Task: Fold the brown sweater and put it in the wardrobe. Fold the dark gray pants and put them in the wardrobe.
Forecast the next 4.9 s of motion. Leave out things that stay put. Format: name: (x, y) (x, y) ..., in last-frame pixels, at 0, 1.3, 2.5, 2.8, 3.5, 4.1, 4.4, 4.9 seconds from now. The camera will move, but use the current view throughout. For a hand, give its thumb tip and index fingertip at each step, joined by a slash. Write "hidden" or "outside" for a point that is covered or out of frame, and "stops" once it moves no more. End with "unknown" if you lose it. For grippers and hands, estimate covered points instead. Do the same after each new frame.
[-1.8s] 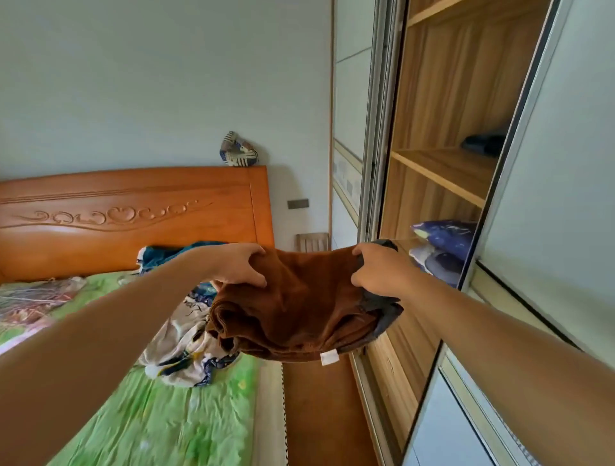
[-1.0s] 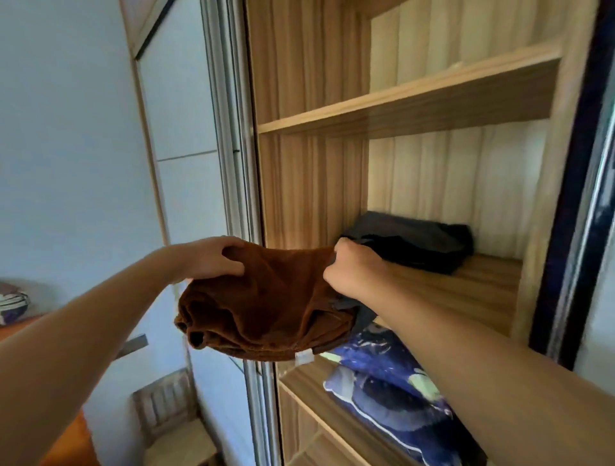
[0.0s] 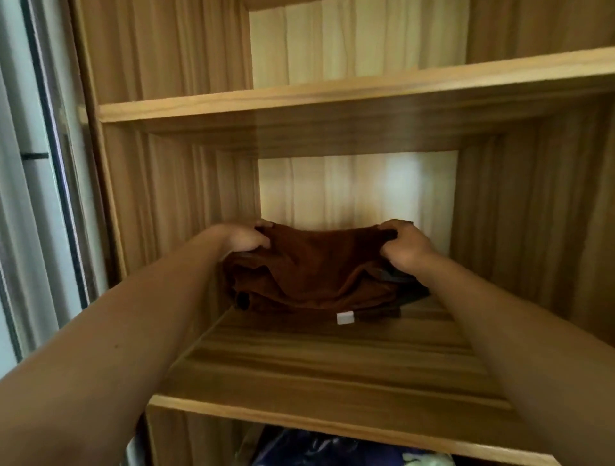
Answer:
brown sweater: (322, 269) (309, 262) (281, 276) (281, 276) hidden hidden hidden hidden
left hand: (271, 245)/(275, 229) (293, 251)/(281, 240) (457, 383)/(455, 349) outside unknown
right hand: (387, 248)/(374, 228) (320, 258)/(333, 250) (553, 464)/outside unknown

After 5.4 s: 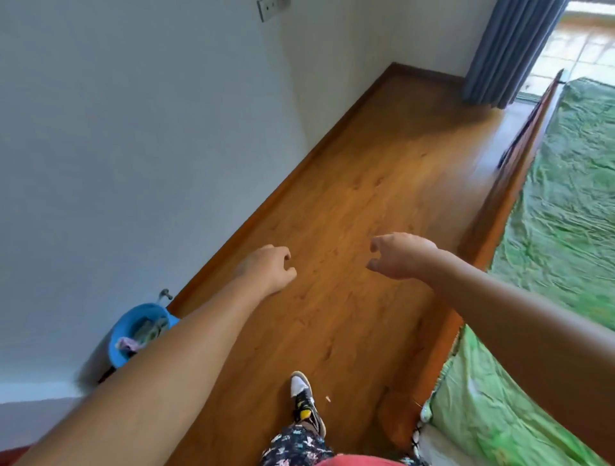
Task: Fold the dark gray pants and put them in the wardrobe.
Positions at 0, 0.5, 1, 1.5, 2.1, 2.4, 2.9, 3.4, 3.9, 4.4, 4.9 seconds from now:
left hand: (295, 263)/(289, 251) (295, 180)/(293, 172) (419, 80)/(418, 75) (530, 14)/(532, 12) outside outside outside outside outside outside outside
right hand: (365, 261)/(373, 251) (359, 192)/(372, 188) (471, 102)/(482, 109) (561, 39)/(573, 49) outside outside outside outside outside outside outside

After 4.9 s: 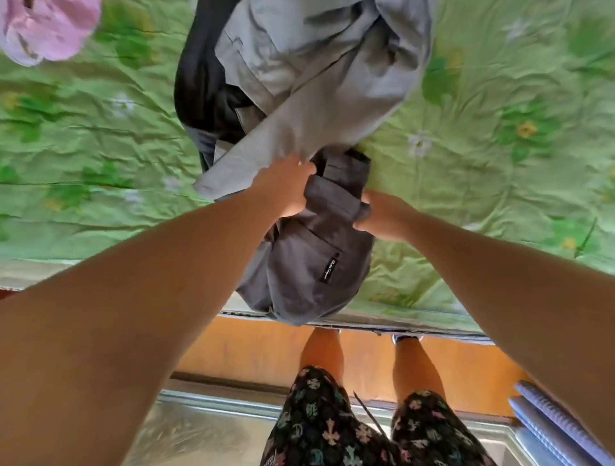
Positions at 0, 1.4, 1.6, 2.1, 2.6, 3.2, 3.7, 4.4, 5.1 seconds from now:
left hand: (296, 199)/(311, 172) (120, 162)/(97, 165) unknown
right hand: (356, 226)/(362, 212) outside unknown

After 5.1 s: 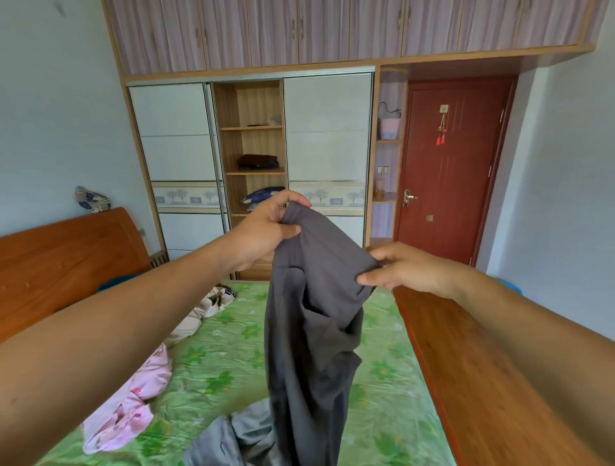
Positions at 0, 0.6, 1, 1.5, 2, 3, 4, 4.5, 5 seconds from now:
dark gray pants: (315, 336) (319, 320) (335, 319) (329, 309) (316, 311) (345, 305) (345, 418) (348, 401) (345, 459)
left hand: (297, 232)/(309, 211) (263, 216)/(269, 204) (329, 213)/(326, 202) (322, 181)/(319, 170) (283, 183)/(290, 171) (280, 172)/(279, 156) (305, 311)/(318, 320) (330, 310)/(331, 296) outside
right hand: (356, 280)/(353, 275) (352, 209)/(353, 182) (348, 209)/(360, 174) (389, 302)/(388, 314) (391, 294)/(373, 287) (389, 187)/(379, 173) (393, 328)/(375, 319) (375, 316)/(367, 307) outside

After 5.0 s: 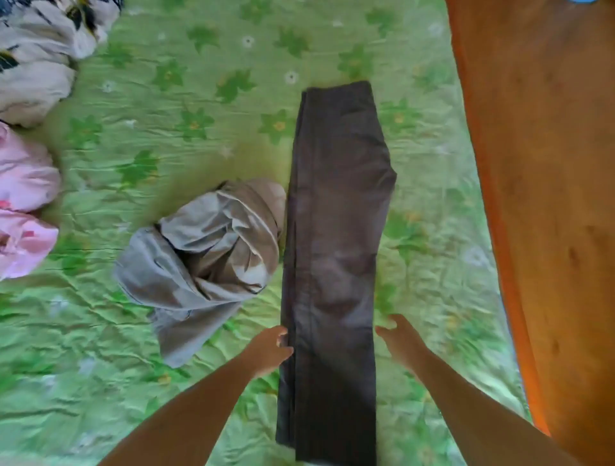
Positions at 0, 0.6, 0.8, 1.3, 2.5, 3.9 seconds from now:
dark gray pants: (336, 259) (331, 283) (331, 294) (326, 308) (329, 306) (329, 283)
left hand: (290, 350)/(283, 333) (308, 387)/(293, 377) (312, 406)/(310, 396) (298, 431)/(302, 428) (295, 374)/(293, 380) (288, 324)/(283, 328)
right hand: (372, 331)/(380, 322) (340, 376)/(340, 376) (329, 399)/(331, 401) (337, 438)/(335, 439) (335, 389)/(348, 401) (353, 317)/(352, 317)

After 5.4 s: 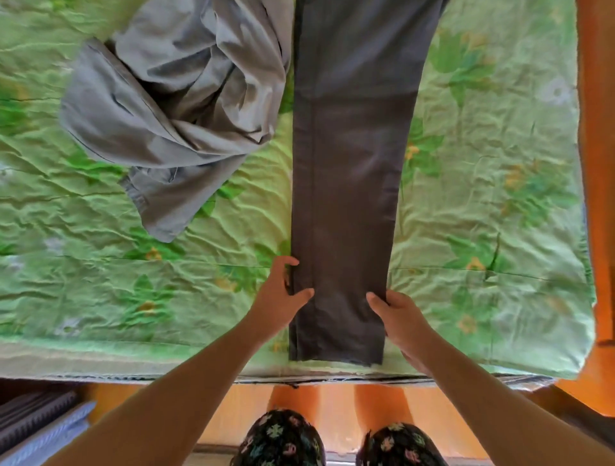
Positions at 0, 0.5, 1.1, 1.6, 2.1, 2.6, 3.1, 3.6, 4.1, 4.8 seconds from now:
dark gray pants: (351, 154) (353, 155) (360, 63) (361, 123) (368, 166) (367, 115) (367, 127) (368, 170) (366, 160) (365, 147)
left hand: (308, 292)/(298, 267) (279, 305)/(306, 284) (322, 120)/(319, 136) (315, 239)/(322, 229) (318, 245)/(318, 236) (316, 156)/(315, 171) (317, 253)/(324, 247) (314, 279)/(309, 286) (308, 150)/(321, 134) (327, 126)/(321, 89)
right hand: (366, 293)/(362, 306) (384, 334)/(354, 295) (385, 111)/(372, 147) (382, 248)/(374, 237) (382, 257)/(377, 249) (386, 161)/(379, 180) (386, 260)/(387, 245) (388, 283)/(387, 282) (387, 153)/(388, 156) (402, 138)/(391, 126)

